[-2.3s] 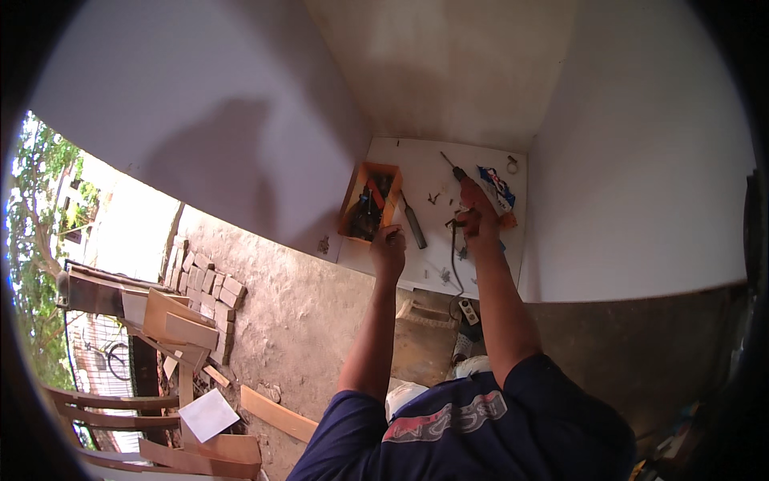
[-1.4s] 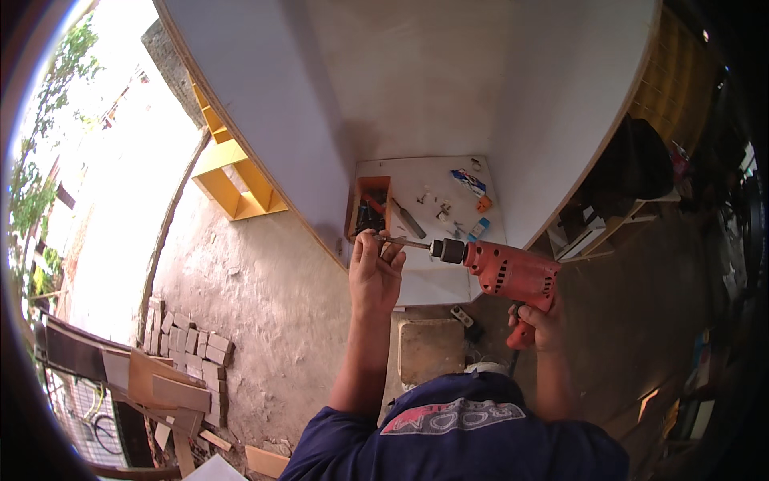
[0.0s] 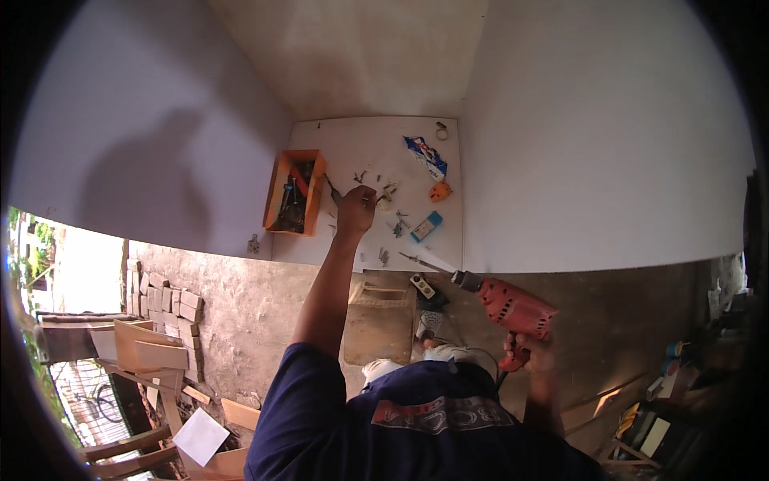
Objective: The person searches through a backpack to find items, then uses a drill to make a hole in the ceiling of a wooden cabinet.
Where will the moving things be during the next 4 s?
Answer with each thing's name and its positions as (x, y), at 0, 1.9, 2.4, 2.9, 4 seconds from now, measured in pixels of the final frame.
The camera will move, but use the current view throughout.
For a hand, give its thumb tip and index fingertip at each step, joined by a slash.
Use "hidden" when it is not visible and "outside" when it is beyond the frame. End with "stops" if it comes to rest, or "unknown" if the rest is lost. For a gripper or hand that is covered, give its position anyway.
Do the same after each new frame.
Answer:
red corded electric drill: (513, 308) (497, 384) (496, 387) (513, 355) (571, 343)
small brass bracket: (384, 196) (257, 342) (263, 341) (260, 349) (203, 312)
small dark screw: (402, 254) (384, 202) (385, 215) (403, 190) (447, 130)
left hand: (379, 198)/(376, 192) (255, 349)/(253, 325) (261, 348)/(262, 330) (256, 357)/(258, 337) (200, 315)/(205, 307)
right hand: (522, 337)/(519, 321) (472, 428)/(500, 399) (472, 427)/(500, 398) (500, 398)/(516, 366) (546, 388)/(574, 359)

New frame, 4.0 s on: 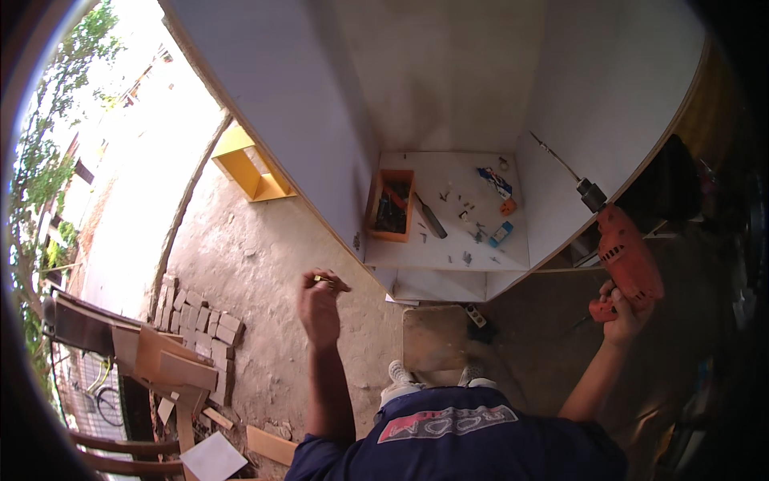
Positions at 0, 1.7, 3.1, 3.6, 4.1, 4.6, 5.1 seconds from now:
red corded electric drill: (626, 254) (590, 219) hidden hidden hidden hidden hidden
left hand: (319, 281)/(326, 274) (212, 81)/(209, 64) (260, 220)/(261, 225) (263, 216)/(262, 227) (238, 47)/(256, 39) unknown
right hand: (621, 292)/(631, 268) (558, 260)/(597, 255) unknown

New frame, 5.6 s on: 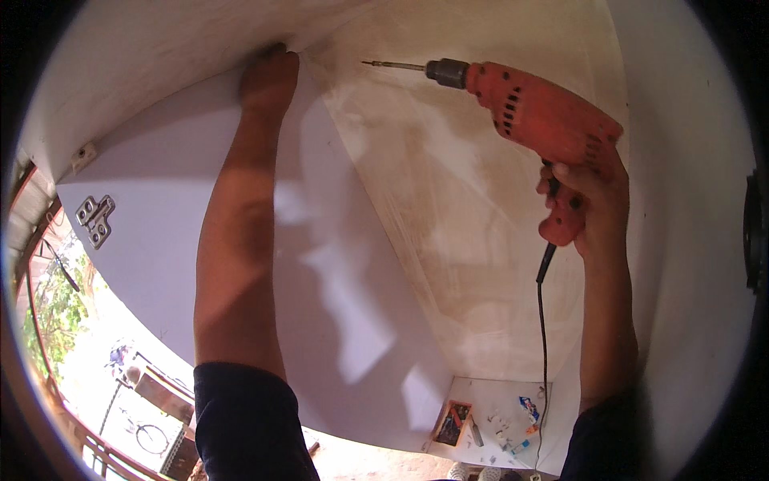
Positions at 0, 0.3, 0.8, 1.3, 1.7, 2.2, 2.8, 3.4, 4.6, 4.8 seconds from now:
red corded electric drill: (543, 117) (492, 64) (445, 23) (439, 26) (440, 28) (440, 22) (437, 23) (431, 22) (424, 18) (424, 18)
small dark screw: (367, 63) (344, 46) (316, 39) (315, 45) (316, 45) (321, 43) (318, 42) (318, 47) (310, 48) (311, 49)
left hand: (285, 66)/(282, 72) (277, 71)/(274, 70) (281, 77)/(277, 66) (289, 91)/(284, 55) (300, 97)/(290, 55) (305, 105)/(296, 59) (303, 98)/(291, 54) (290, 97)/(287, 57) stops
right hand: (562, 163)/(564, 135) (509, 98)/(510, 82) (463, 49)/(464, 33) (458, 53)/(459, 38) (458, 53)/(457, 40) (454, 44)/(452, 31) (452, 46)/(451, 34) (446, 40)/(446, 33) (439, 38)/(437, 29) (440, 37)/(437, 26)

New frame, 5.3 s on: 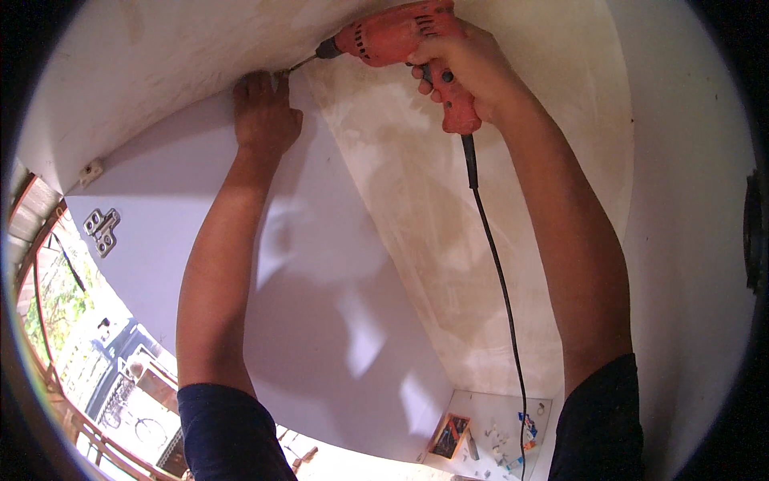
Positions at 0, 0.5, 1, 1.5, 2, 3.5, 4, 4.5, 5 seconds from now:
left hand: (290, 108)/(280, 72) (254, 207)/(237, 184) (177, 213)/(201, 208) (198, 280)/(216, 268) (200, 202)/(216, 196) (183, 248)/(179, 209) (286, 112)/(278, 71) stops
right hand: (415, 54)/(414, 45) (423, 55)/(425, 49) (405, 56)/(418, 45) (414, 59)/(427, 46) (408, 59)/(422, 49) (415, 61)/(429, 50) (406, 59)/(417, 44) (403, 57)/(416, 45) (398, 55)/(405, 41)

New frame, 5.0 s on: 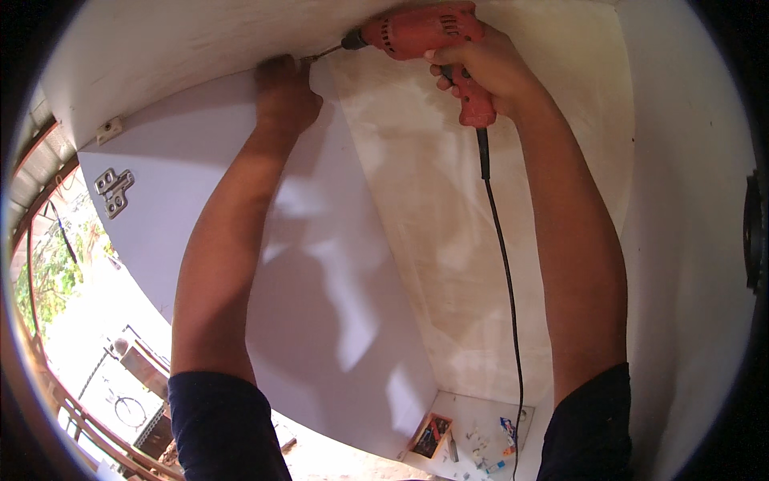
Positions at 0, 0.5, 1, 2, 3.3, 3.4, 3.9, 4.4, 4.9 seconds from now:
red corded electric drill: (425, 32) (426, 31) (416, 49) (468, 92) (440, 28) stops
left hand: (309, 93)/(305, 59) (309, 97)/(305, 59) (312, 88)/(307, 54) (313, 88)/(306, 56) (155, 287)/(146, 259) (155, 287)/(146, 260) (158, 293)/(144, 253) (158, 293)/(150, 257) (161, 286)/(159, 248)
right hand: (428, 56)/(435, 44) (428, 55)/(432, 44) (428, 58)/(435, 54) (428, 54)/(430, 48) (437, 45)/(456, 42) (437, 44)/(456, 41) (436, 48)/(450, 40) (433, 46)/(445, 38) (436, 54)/(450, 43)

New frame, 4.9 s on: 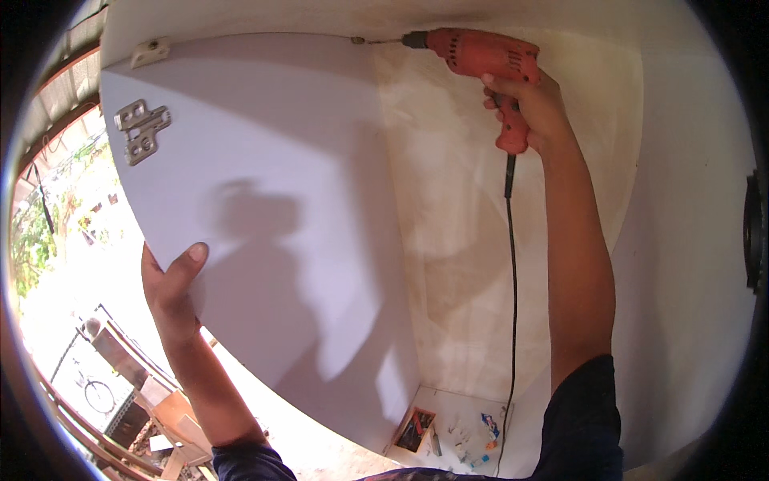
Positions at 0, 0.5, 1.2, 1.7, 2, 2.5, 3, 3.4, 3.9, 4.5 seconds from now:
red corded electric drill: (485, 55) (499, 47) (572, 340) (496, 459) outside outside outside outside outside (521, 438)
small dark screw: hidden hidden hidden hidden hidden hidden (446, 428) (446, 428) (454, 412) (471, 372)
left hand: (196, 247)/(185, 209) (201, 241)/(198, 191) (441, 409)/(447, 401) (410, 456)/(411, 455) (427, 449)/(427, 448) (446, 431)/(446, 426) (446, 432)/(446, 429) (444, 432)/(445, 428) (452, 420)/(453, 422) (460, 369)/(463, 366)
right hand: (482, 76)/(490, 69) (497, 74)/(507, 61) (566, 375)/(568, 362) (496, 474)/(486, 472) outside outside outside outside outside (519, 457)/(512, 453)

